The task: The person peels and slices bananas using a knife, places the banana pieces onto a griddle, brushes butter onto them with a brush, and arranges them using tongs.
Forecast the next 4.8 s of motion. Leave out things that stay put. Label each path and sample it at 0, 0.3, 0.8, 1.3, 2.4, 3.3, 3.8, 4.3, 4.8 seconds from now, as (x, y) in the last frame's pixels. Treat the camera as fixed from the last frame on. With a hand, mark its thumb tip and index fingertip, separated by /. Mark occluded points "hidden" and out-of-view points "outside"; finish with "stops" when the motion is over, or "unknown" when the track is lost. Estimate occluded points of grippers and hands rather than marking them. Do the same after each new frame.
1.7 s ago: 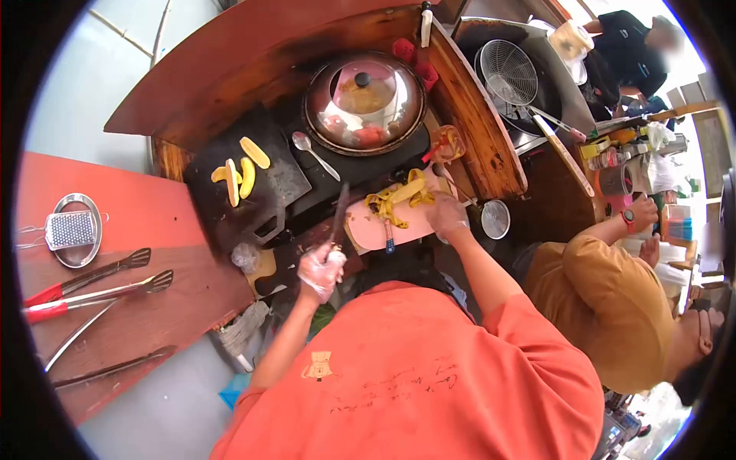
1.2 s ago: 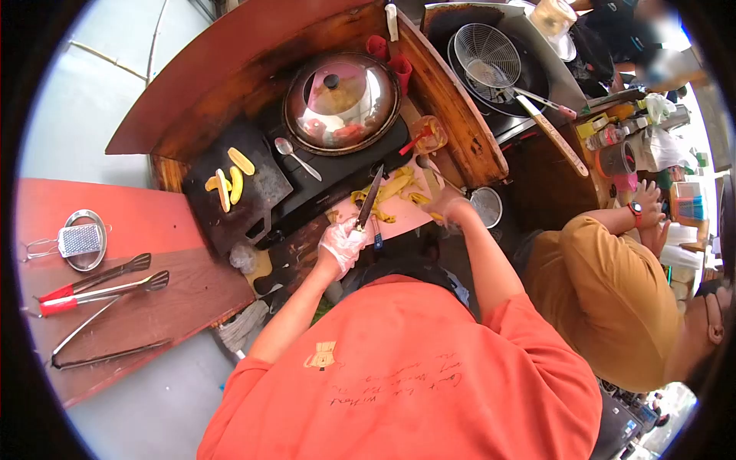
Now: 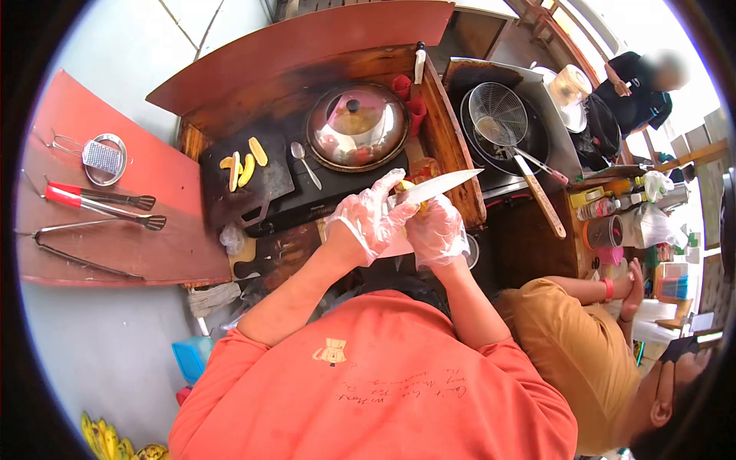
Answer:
white-handled kitchen knife: (435, 187) (434, 177) (418, 149) (400, 147) (424, 138) (458, 160) (397, 157) (390, 166) (441, 124)
banana: (414, 198) (411, 193) (408, 201) (409, 207) (439, 179) (458, 242) (450, 202) (473, 187) (467, 209)
yellow banana peel: hidden hidden (405, 199) (413, 187) (441, 184) (454, 243) (447, 207) (470, 195) (464, 214)
left hand: (411, 207)/(397, 174) (411, 199)/(395, 175) (397, 174)/(397, 194) (385, 173)/(390, 194) (407, 170)/(400, 177) (449, 216)/(447, 217) (426, 195)/(426, 188) (416, 191)/(412, 192) (453, 169)/(455, 179)
right hand: (405, 207)/(409, 191) (408, 205)/(416, 194) (407, 211)/(410, 194) (414, 197)/(404, 189) (467, 166)/(417, 191) (473, 223)/(433, 234) (464, 188)/(436, 202) (493, 174)/(463, 185) (490, 179)/(447, 207)

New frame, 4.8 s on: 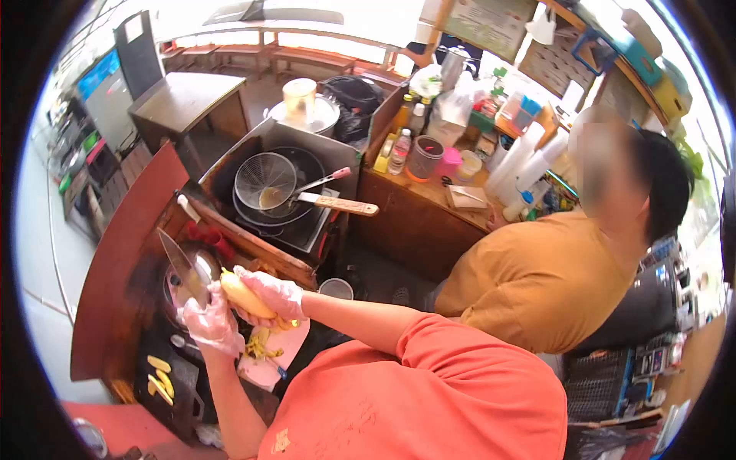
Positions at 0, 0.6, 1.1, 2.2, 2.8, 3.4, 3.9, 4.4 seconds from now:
white-handled kitchen knife: (184, 268) (234, 291) (189, 277) (207, 268) (209, 335) (241, 283) (252, 293) (235, 296)
banana: (246, 296) (285, 277) (252, 280) (265, 282) (283, 272) (237, 268) (260, 273) (295, 314)
yellow banana peel: (248, 300) (285, 296) (257, 290) (272, 302) (259, 313) (255, 307) (259, 293) (265, 311)
left hand: (215, 284)/(224, 287) (268, 308)/(268, 310) (217, 293)/(222, 290) (243, 279)/(247, 277) (246, 336)/(247, 337) (256, 297)/(243, 296) (263, 304)/(258, 307) (254, 312)/(254, 312)
right hand: (237, 265)/(238, 307) (274, 261)/(273, 273) (253, 277)/(251, 291) (251, 277)/(251, 284) (291, 243)/(280, 259) (235, 251)/(227, 263) (258, 268)/(253, 268) (283, 291)/(280, 302)

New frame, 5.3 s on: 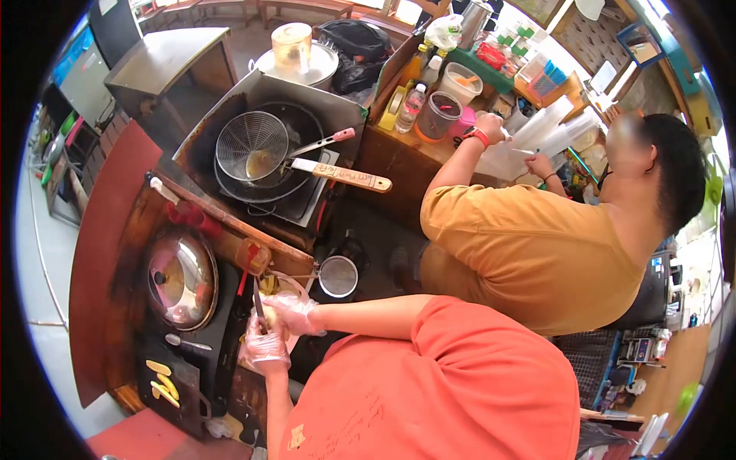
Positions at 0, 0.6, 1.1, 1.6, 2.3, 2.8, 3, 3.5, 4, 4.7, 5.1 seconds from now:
white-handled kitchen knife: (259, 305) (266, 299) (266, 273) (261, 273) (233, 286) (206, 344) (222, 329) (277, 320) (221, 297) (258, 408) (251, 404)
banana: (269, 315) (279, 300) (282, 294) (280, 296) (294, 275) (250, 310) (240, 341) (287, 353) (311, 346) (250, 379) (253, 387)
left hand: (277, 318)/(265, 318) (267, 291)/(267, 298) (273, 286)/(270, 297) (265, 294)/(262, 298) (247, 291)/(262, 287) (238, 354)/(228, 343) (233, 359)/(229, 355) (272, 355)/(265, 354) (239, 328)/(237, 326) (273, 416)/(278, 416) (271, 413)/(253, 411)
right hand: (261, 298)/(261, 313) (267, 293)/(263, 293) (273, 287)/(270, 276) (267, 290)/(264, 284) (276, 263)/(277, 279) (241, 261)/(225, 304) (223, 301)/(215, 336) (270, 318)/(266, 340) (290, 334)/(288, 336) (257, 389)/(256, 377) (253, 390)/(253, 378)

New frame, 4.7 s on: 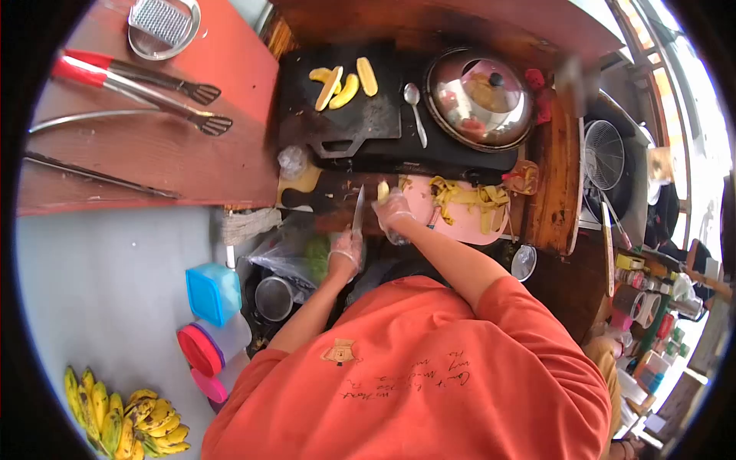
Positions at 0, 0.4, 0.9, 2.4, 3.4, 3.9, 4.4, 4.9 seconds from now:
white-handled kitchen knife: (358, 213) (366, 205) (375, 200) (375, 206) (378, 215) (374, 190) (349, 205) (337, 207)
banana: (383, 193) (379, 200) (381, 199) (379, 201) (384, 199) (401, 186) (372, 83) (371, 95)
left hand: (358, 235)/(354, 239) (363, 233)/(354, 209) (375, 231)/(366, 205) (378, 234)/(371, 210) (369, 239)/(369, 217) (354, 219)/(358, 196) (331, 232)/(330, 217) (333, 229)/(330, 224)
right hand: (375, 204)/(387, 199) (377, 202)/(388, 198) (378, 200)/(383, 200) (374, 195)/(382, 205) (375, 200)/(375, 204) (397, 175)/(394, 177) (371, 91)/(378, 93) (358, 205)/(373, 199)

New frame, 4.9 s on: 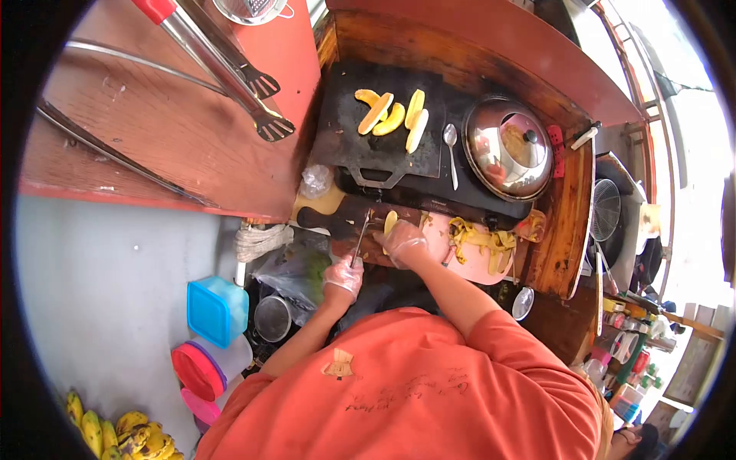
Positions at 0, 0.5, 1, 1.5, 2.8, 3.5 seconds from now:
white-handled kitchen knife: (361, 236) (334, 252) (387, 236) (375, 234) stops
red-handled metal tongs: (219, 63) (219, 63) (219, 63) (219, 63) (314, 162) (322, 113)
banana half: (390, 225) (372, 216) (367, 149) (378, 153) stops
curved banana half: (367, 97) (367, 97) (367, 97) (367, 97) (367, 97) (367, 76)
left hand: (358, 259)/(354, 252) (338, 275)/(338, 274) (379, 248)/(384, 228) (153, 122)/(181, 46) (299, 195)/(299, 215) (304, 152)/(294, 155)
right hand: (383, 237)/(397, 232) (380, 225)/(386, 230) (386, 151)/(381, 140) (479, 261)/(477, 253) (494, 301)/(491, 297) (474, 292)/(473, 286)

